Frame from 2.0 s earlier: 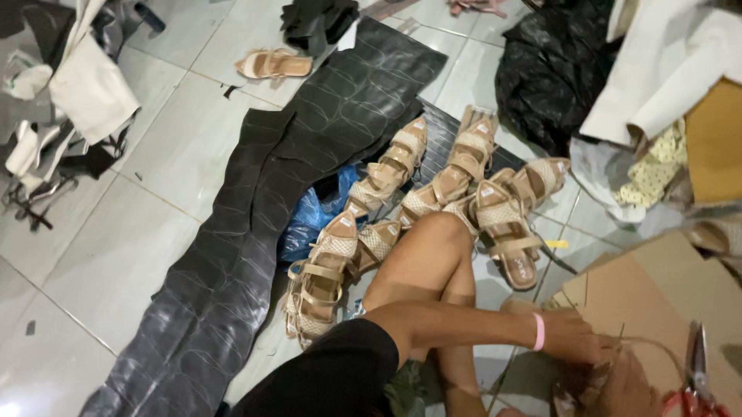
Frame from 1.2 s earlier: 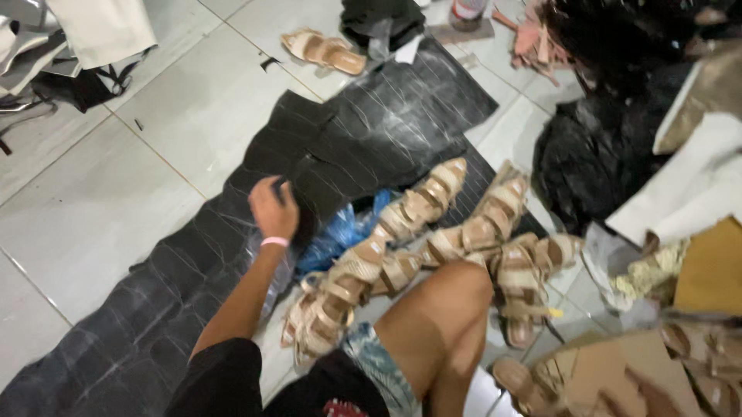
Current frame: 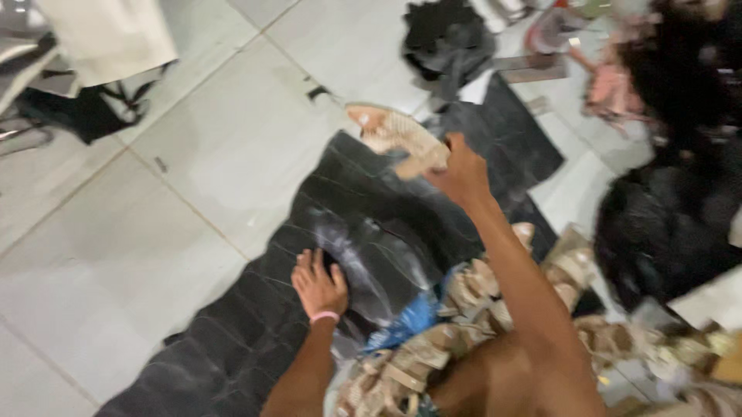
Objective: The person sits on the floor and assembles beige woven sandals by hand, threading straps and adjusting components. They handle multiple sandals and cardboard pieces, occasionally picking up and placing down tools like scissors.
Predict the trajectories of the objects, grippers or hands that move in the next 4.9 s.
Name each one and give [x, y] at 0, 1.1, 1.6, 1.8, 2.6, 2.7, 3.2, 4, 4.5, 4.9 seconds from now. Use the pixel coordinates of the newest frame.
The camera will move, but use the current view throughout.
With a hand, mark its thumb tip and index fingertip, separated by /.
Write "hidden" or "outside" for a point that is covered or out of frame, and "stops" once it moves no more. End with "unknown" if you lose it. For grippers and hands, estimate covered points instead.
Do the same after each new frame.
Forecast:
beige woven sandal: [400, 138] outside outside outside outside outside outside outside outside outside
left hand: [336, 262]/[315, 245] outside outside outside outside outside outside outside outside outside
right hand: [423, 168]/[448, 136] outside outside outside outside outside outside outside outside outside

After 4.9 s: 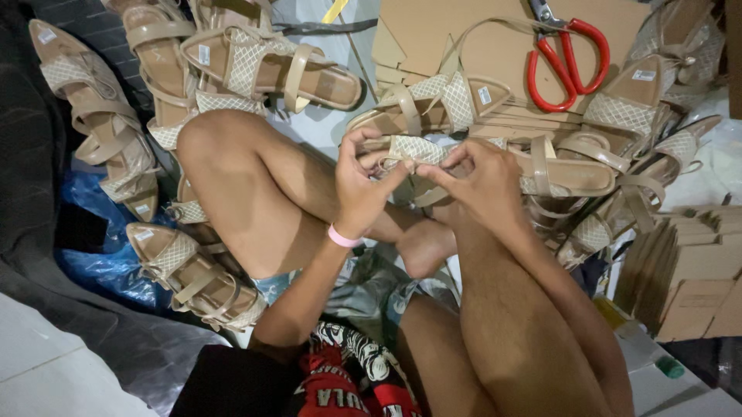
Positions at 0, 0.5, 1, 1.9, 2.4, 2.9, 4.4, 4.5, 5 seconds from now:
left hand: [409, 166]/[378, 135] [403, 163]/[379, 126] [409, 166]/[382, 125] [400, 155]/[379, 115] [399, 155]/[378, 114] [408, 163]/[382, 123] [397, 155]/[377, 118] [388, 149]/[377, 117] [397, 157]/[383, 114]
right hand: [427, 171]/[451, 166] [441, 169]/[438, 170] [435, 171]/[444, 178] [431, 183]/[432, 178] [432, 173]/[447, 158] [422, 171]/[427, 165] [431, 169]/[436, 167] [439, 163]/[443, 157] [434, 166]/[436, 160]

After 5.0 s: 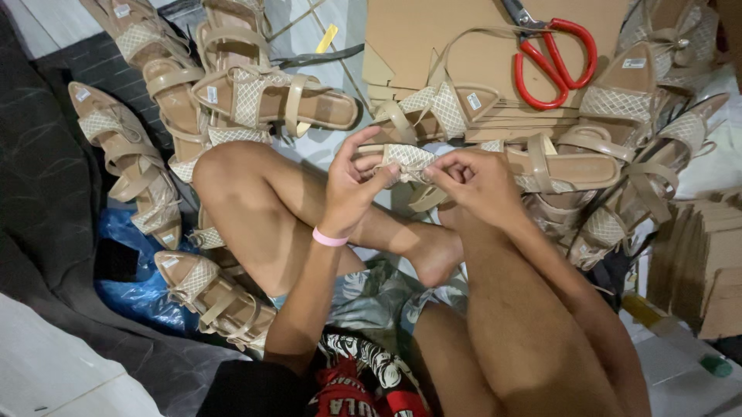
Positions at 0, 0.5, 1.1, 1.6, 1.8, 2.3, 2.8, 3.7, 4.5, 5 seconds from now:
beige woven sandal: [413, 162] [420, 160] [432, 159] [635, 177] [690, 203] [661, 161] [627, 165] [687, 198] [696, 195] [696, 195]
beige woven sandal: [425, 115] [425, 115] [425, 115] [425, 115] [425, 115] [425, 115] [425, 115] [425, 115] [434, 141] [425, 151]
beige woven sandal: [537, 167] [537, 167] [537, 167] [537, 167] [537, 167] [533, 169] [535, 171] [613, 174] [602, 167] [602, 167]
thin beige lace: [461, 34] [461, 34] [461, 34] [461, 34] [461, 34] [461, 34] [461, 34] [461, 34] [436, 115] [447, 134]
left hand: [394, 168]/[378, 129] [401, 168]/[381, 127] [382, 133]/[390, 110] [416, 126]/[411, 102] [405, 159]/[397, 138] [481, 186]/[476, 139] [481, 183]/[479, 143] [536, 192]/[547, 162] [423, 150]/[419, 129] [427, 175]/[424, 164]
right hand: [431, 173]/[434, 167] [432, 169]/[444, 173] [472, 180]/[473, 130] [622, 237]/[642, 213] [648, 243]/[666, 232] [588, 174]/[625, 178] [730, 200]/[731, 201] outside [441, 110]/[442, 101] [456, 124]/[458, 124]

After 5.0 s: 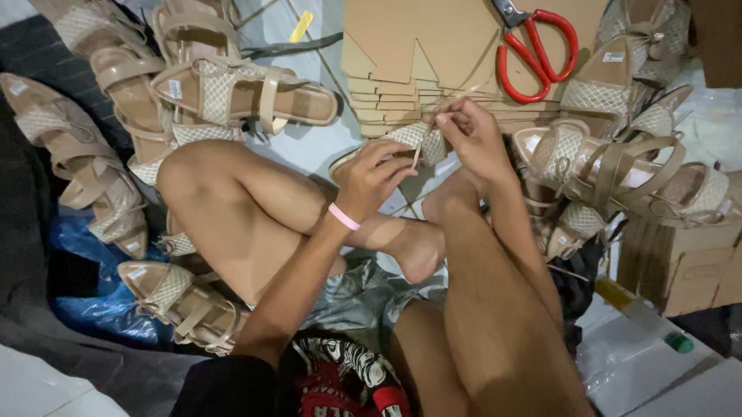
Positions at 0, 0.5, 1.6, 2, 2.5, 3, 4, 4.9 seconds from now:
beige woven sandal: [408, 147] [411, 151] [413, 163] [414, 163] [409, 161] [411, 153] [414, 107] [412, 152]
thin beige lace: [429, 127] [442, 115] [421, 128] [426, 117] [436, 112] [421, 119] [477, 115] [447, 162]
left hand: [411, 172]/[407, 161] [413, 166]/[409, 161] [410, 173]/[405, 170] [410, 177]/[406, 171] [417, 178]/[412, 168] [413, 163]/[417, 153] [423, 104]/[423, 93] [405, 126]/[407, 119]
right hand: [438, 118]/[440, 118] [444, 119]/[450, 107] [431, 149]/[417, 112] [426, 147]/[435, 103] [430, 143]/[444, 108] [428, 129]/[430, 124] [528, 136]/[515, 124] [484, 163]/[475, 152]

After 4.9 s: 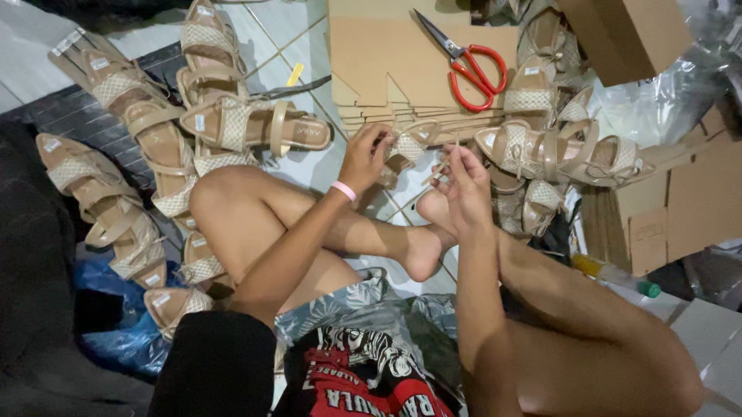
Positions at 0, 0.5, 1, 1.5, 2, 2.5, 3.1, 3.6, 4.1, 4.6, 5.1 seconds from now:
thin beige lace: [427, 168] [429, 158] [422, 193] [402, 91] [413, 130] [385, 147] [407, 143] [402, 134] [424, 183] [414, 168] [402, 149]
right hand: [457, 156]/[448, 151] [427, 180]/[429, 168] [438, 248]/[436, 244] [422, 45]/[414, 44] [435, 135]/[442, 136] [380, 162]/[380, 159] [406, 155]/[414, 144] [423, 161]/[424, 158] [456, 228]/[456, 238] [455, 209]/[480, 201] [399, 156]/[406, 157]

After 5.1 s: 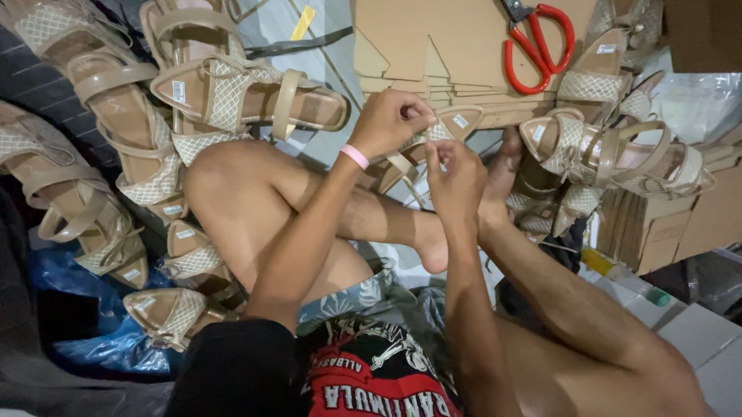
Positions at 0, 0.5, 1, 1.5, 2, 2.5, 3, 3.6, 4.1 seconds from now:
thin beige lace: [431, 136] [426, 144] [419, 140] [420, 145] [429, 166] [430, 153] [421, 139] [426, 136] [421, 141]
left hand: [431, 120]/[428, 115] [426, 119]/[427, 116] [420, 127]/[419, 104] [423, 130]/[417, 101] [423, 120]/[416, 120] [419, 121]/[414, 112] [419, 132]/[419, 108] [417, 139]/[422, 106] [419, 136]/[424, 101]
right hand: [428, 145]/[436, 145] [428, 159]/[428, 168] [420, 156]/[417, 160] [419, 164]/[416, 162] [435, 207]/[444, 179] [450, 172]/[434, 167] [425, 147]/[418, 148] [431, 148]/[436, 137] [428, 153]/[434, 143]

